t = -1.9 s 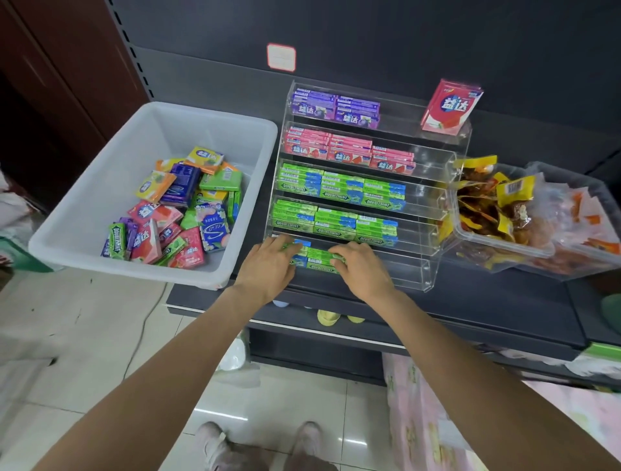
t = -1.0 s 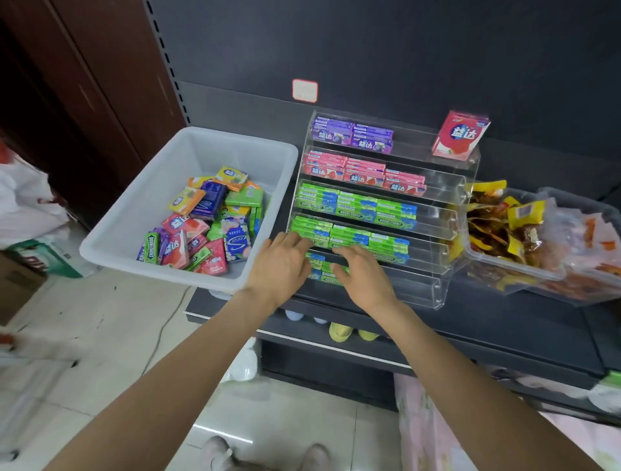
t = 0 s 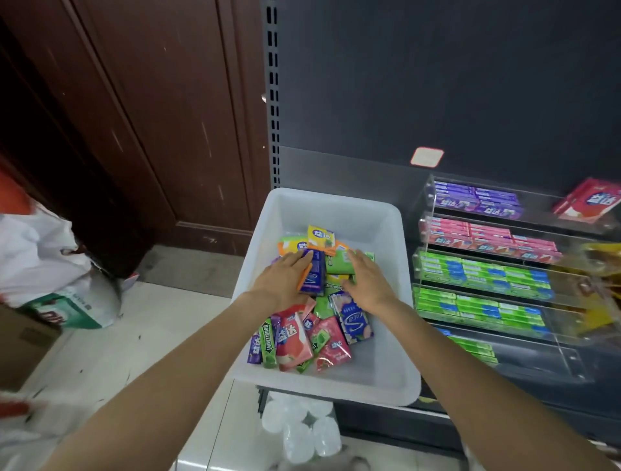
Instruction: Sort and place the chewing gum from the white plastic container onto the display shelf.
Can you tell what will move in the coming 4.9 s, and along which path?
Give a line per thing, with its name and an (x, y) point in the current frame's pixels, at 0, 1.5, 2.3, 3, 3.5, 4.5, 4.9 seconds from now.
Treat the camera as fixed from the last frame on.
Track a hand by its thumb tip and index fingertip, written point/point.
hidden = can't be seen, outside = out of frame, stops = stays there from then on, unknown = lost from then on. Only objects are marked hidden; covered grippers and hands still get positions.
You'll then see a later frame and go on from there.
green Doublemint gum box: (342, 262) (372, 251) (366, 262) (366, 263) (372, 263) (365, 265) (374, 265)
green Doublemint gum box: (323, 307) (323, 307) (323, 307) (323, 307) (323, 307) (323, 307) (337, 286)
dark blue gum pack: (313, 271) hidden (322, 301) (320, 276) stops
left hand: (313, 297)/(310, 246) (333, 289)/(343, 283) (319, 312)/(332, 308) (316, 295)/(334, 266) (321, 314)/(340, 292) (323, 318)/(333, 288) (335, 289)/(333, 274)
right hand: (342, 278)/(348, 246) (386, 251)/(384, 251) (380, 262)/(378, 262) (381, 263)/(379, 262) (387, 262)/(384, 262) (379, 264)/(378, 262) (389, 265)/(387, 266)

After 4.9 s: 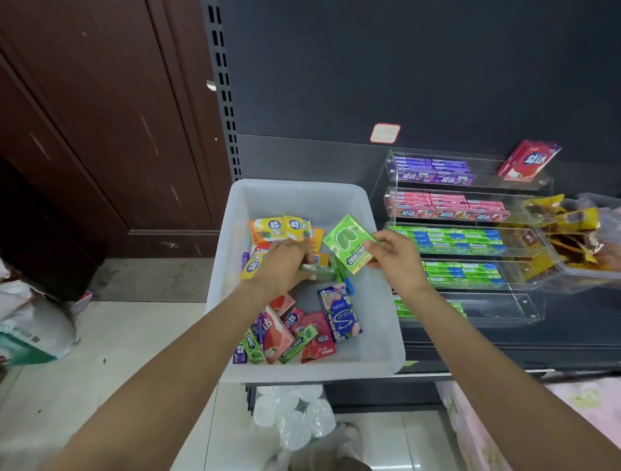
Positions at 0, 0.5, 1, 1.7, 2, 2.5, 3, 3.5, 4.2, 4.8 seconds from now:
green Doublemint gum box: (350, 244) (423, 214) (546, 219) (540, 226) (537, 227) (535, 229) (535, 229) (535, 229) hidden hidden
green Doublemint gum box: (316, 270) (378, 213) (519, 198) (535, 201) (538, 201) (536, 204) (596, 198) (565, 206) (521, 229) (522, 230)
left hand: (315, 274)/(310, 259) (367, 198)/(359, 192) (489, 186)/(492, 178) (515, 189)/(514, 183) (521, 188)/(521, 182) (532, 189)/(519, 181) (571, 188)/(575, 176) (536, 208)/(533, 200) (524, 220)/(531, 203) (466, 211)/(466, 202)
right hand: (364, 242)/(363, 243) (436, 221)/(431, 211) (551, 218)/(557, 207) (538, 212)/(525, 201) (539, 216)/(526, 205) (560, 201)/(554, 181) (600, 205)/(601, 192) (583, 211)/(590, 201) (542, 244)/(536, 225) (486, 214)/(475, 207)

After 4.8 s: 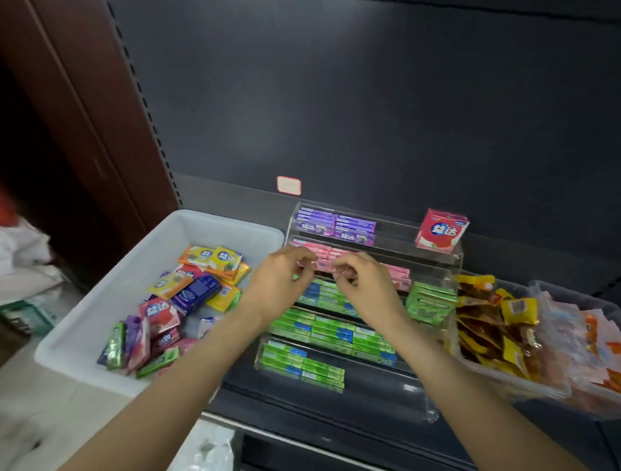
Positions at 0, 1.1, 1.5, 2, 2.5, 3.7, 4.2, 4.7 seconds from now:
yellow Extra gum box: (170, 284) (166, 282) (182, 250) (178, 241) (180, 229) (386, 236) (398, 241) (417, 260)
yellow Extra gum box: (224, 261) (224, 261) (222, 261) (218, 260) (213, 247) (430, 254) (427, 262) hidden
left hand: (308, 265)/(317, 256) (108, 276)/(115, 250) (158, 240)/(163, 236) (159, 230)/(164, 227) (156, 214)/(162, 211) (380, 216)/(384, 212) (397, 222)/(399, 218) (421, 241)/(424, 234)
right hand: (335, 272)/(328, 264) (164, 286)/(166, 286) (179, 255)/(188, 251) (200, 272)/(228, 255) (217, 245)/(212, 238) (445, 248)/(441, 236) (441, 254)/(443, 246) (449, 262)/(451, 233)

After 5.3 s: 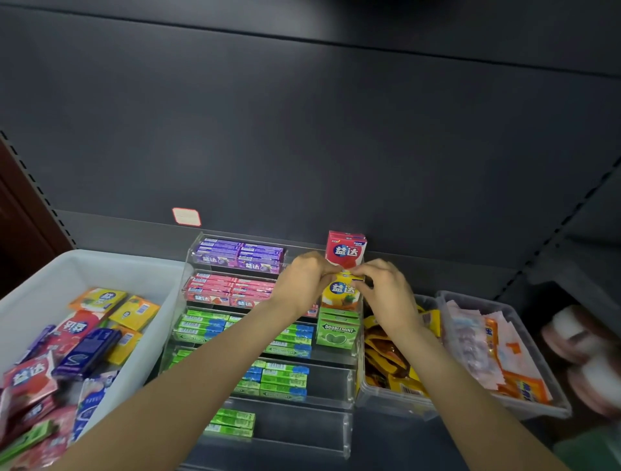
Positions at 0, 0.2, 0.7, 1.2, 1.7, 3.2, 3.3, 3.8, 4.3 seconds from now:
yellow Extra gum box: (99, 300) (99, 300) (99, 300) (99, 300) (83, 297) (59, 272) (92, 271) (277, 260) (289, 248)
yellow Extra gum box: (134, 312) (134, 312) (134, 312) (134, 312) (129, 310) (126, 291) (161, 293) (343, 282) (337, 290)
left hand: (333, 274)/(342, 262) (333, 270)/(339, 258) (287, 273)/(291, 259) (39, 305)/(45, 305) (72, 313)/(85, 289) (44, 265)/(44, 266) (78, 264)/(73, 266) (267, 252)/(269, 253) (282, 239)/(282, 240)
right hand: (353, 279)/(352, 265) (350, 282)/(351, 266) (301, 281)/(300, 268) (100, 314)/(95, 310) (106, 315)/(123, 294) (107, 292)/(104, 273) (142, 291)/(154, 268) (349, 286)/(352, 271) (349, 295)/(334, 279)

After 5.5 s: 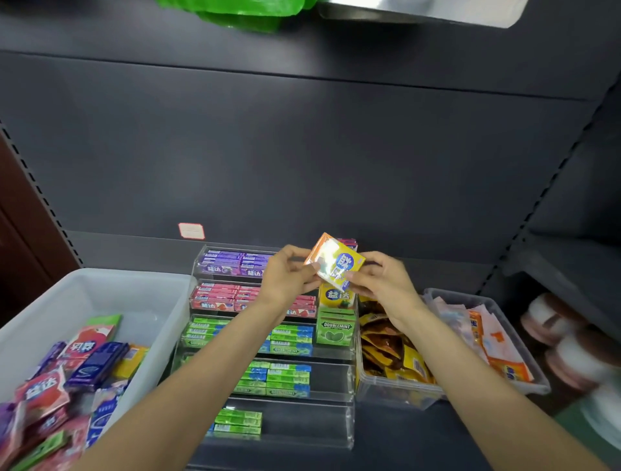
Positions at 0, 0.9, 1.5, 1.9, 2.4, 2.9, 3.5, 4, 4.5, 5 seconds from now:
yellow Extra gum box: (335, 261) (336, 293) stops
pink Extra gum box: (36, 390) (36, 390) (36, 390) (36, 390) (36, 390) (36, 390) (36, 390) (36, 390) (32, 388) (6, 323)
left hand: (320, 264)/(315, 259) (319, 280)/(327, 275) (320, 281)/(323, 282) (320, 281)/(323, 277) (325, 284)/(323, 280) (325, 284)/(319, 277) (80, 341)/(86, 335) outside outside outside
right hand: (345, 273)/(348, 260) (340, 284)/(336, 272) (339, 289)/(341, 280) (339, 292)/(341, 286) (344, 291)/(345, 284) (337, 290)/(338, 271) (151, 333)/(142, 325) (29, 405)/(33, 353) (40, 380)/(49, 364) (35, 318)/(48, 308)

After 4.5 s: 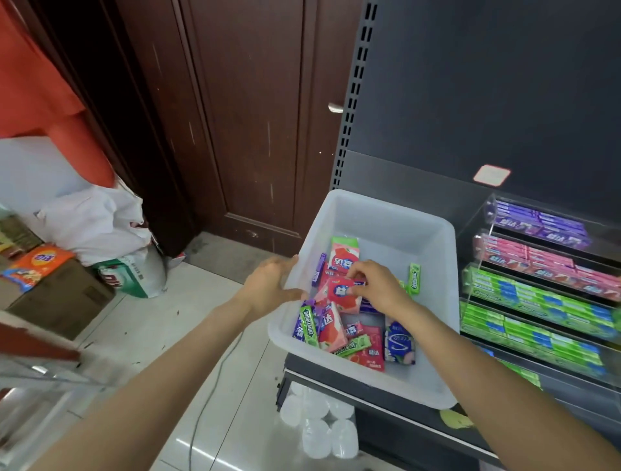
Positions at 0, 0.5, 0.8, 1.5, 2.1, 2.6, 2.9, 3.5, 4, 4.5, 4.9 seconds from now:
pink Extra gum box: (342, 293) (336, 234) (320, 228) (335, 218) (547, 230) outside outside outside outside outside outside
pink Extra gum box: (343, 260) (343, 260) (344, 259) (372, 240) (609, 251) outside outside outside hidden hidden hidden
left hand: (309, 291)/(299, 255) (326, 230)/(321, 227) (308, 228)/(302, 228) (328, 227)/(318, 208) (525, 230)/(527, 193) outside outside outside outside outside (541, 243)/(536, 233)
right hand: (346, 288)/(348, 275) (351, 234)/(354, 227) (347, 267)/(350, 237) (378, 228)/(385, 210) (615, 261)/outside outside outside outside outside outside (583, 255)/(569, 242)

